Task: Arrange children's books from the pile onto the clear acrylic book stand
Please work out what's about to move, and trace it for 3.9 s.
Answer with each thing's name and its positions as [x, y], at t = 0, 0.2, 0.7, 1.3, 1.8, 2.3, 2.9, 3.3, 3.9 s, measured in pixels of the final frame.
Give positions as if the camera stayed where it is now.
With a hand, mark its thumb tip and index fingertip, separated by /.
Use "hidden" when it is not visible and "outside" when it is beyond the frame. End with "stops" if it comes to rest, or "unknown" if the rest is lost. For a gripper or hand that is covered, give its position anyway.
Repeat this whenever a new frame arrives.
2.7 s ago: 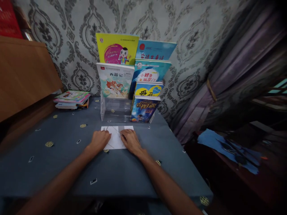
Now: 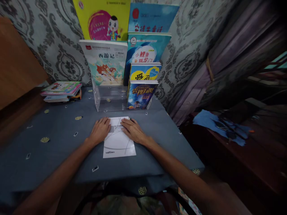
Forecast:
white booklet with grey curved lines: [119, 137] [119, 137] [119, 137] [118, 137] [119, 138] [119, 137] [117, 135] [110, 133] [94, 97]
left hand: [109, 125]/[111, 121] [109, 125]/[111, 121] [109, 125]/[110, 121] [118, 132]/[121, 127] [110, 128]/[109, 121] [105, 117]/[103, 113] [107, 122]/[111, 119] [102, 125]/[104, 123] [82, 95]/[83, 96]
right hand: [122, 129]/[119, 124] [123, 127]/[121, 122] [127, 131]/[124, 126] [129, 153]/[125, 141] [129, 144]/[127, 134] [130, 141]/[126, 133] [126, 126]/[125, 123] [116, 119]/[117, 118] [107, 97]/[108, 98]

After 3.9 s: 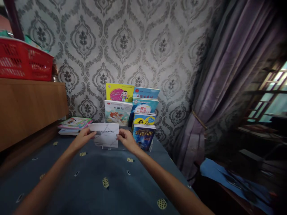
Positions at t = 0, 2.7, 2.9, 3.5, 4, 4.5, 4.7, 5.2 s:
white booklet with grey curved lines: [106, 135] [118, 98] [118, 98] [118, 99] hidden hidden hidden hidden
left hand: [99, 132]/[98, 133] [111, 94]/[111, 103] [104, 94]/[111, 105] [104, 97]/[112, 108] [108, 101]/[110, 107] [110, 110]/[111, 108] [113, 113]/[112, 111] [110, 110]/[108, 110]

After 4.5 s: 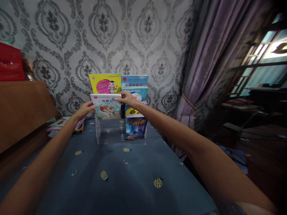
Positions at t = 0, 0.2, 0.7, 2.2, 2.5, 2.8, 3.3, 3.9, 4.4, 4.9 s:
left hand: [98, 105]/[100, 103] [101, 107]/[101, 105] [99, 105]/[98, 105] [97, 111]/[94, 105] [97, 120]/[95, 114] [89, 126]/[87, 124] [79, 127]/[75, 124] [78, 129]/[75, 127] [75, 129]/[74, 128] [71, 130]/[74, 129]
right hand: [113, 98]/[115, 99] [117, 103]/[116, 102] [121, 97]/[118, 91] [112, 114]/[109, 110] [113, 118]/[109, 114] [109, 143]/[104, 141] [107, 159]/[101, 160] stops

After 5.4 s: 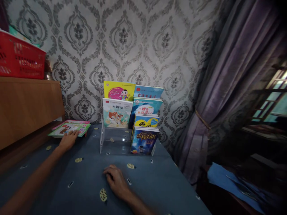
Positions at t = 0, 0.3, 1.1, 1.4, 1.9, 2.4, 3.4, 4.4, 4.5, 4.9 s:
green-bordered children's puzzle book: [70, 130] [70, 133] [72, 164] [73, 167] [78, 186] [108, 200] [152, 202] [152, 194] [152, 198] [154, 203]
left hand: [73, 137]/[79, 132] [72, 142]/[79, 137] [80, 165]/[84, 159] [75, 157]/[76, 153] [74, 174]/[73, 168] [94, 190]/[93, 182] [128, 168]/[126, 170] [127, 173]/[130, 170] [127, 173]/[130, 171] [128, 174]/[131, 168]
right hand: [108, 175]/[103, 174] [108, 175]/[103, 174] [108, 176]/[102, 176] [109, 176]/[103, 174] [114, 172]/[110, 166] [126, 173]/[123, 167] [147, 166]/[143, 162] [141, 180]/[135, 172] [141, 180]/[135, 172] [133, 181]/[128, 170]

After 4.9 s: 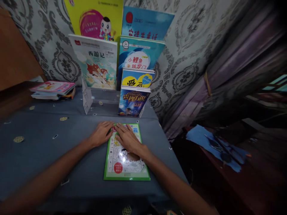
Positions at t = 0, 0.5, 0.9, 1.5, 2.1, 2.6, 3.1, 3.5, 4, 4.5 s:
left hand: [112, 130]/[116, 126] [113, 130]/[116, 127] [112, 130]/[117, 128] [113, 130]/[116, 127] [115, 134]/[118, 130] [118, 138]/[120, 133] [122, 140]/[125, 135] [138, 148]/[143, 142] [140, 155]/[144, 150] [140, 165]/[146, 161]
right hand: [116, 135]/[113, 128] [118, 135]/[115, 127] [121, 134]/[118, 127] [135, 131]/[131, 127] [135, 132]/[131, 127] [133, 134]/[130, 127] [141, 137]/[134, 131] [143, 133]/[140, 125] [142, 135]/[136, 128] [141, 136]/[136, 129]

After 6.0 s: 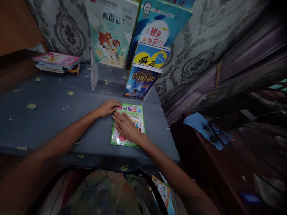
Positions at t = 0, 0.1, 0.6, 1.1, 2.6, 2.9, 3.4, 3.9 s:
green-bordered children's puzzle book: [128, 125] [129, 125] [129, 126] [129, 126] [124, 117] stops
left hand: [119, 108]/[123, 107] [119, 108]/[123, 107] [119, 108]/[123, 107] [118, 107]/[121, 104] [119, 96]/[121, 97] [122, 103]/[122, 99] stops
right hand: [113, 125]/[110, 117] [112, 129]/[110, 120] [110, 144]/[108, 131] [131, 118]/[130, 111] [136, 102]/[134, 103] [136, 103]/[133, 104] [137, 106]/[134, 104] [136, 108]/[133, 104]

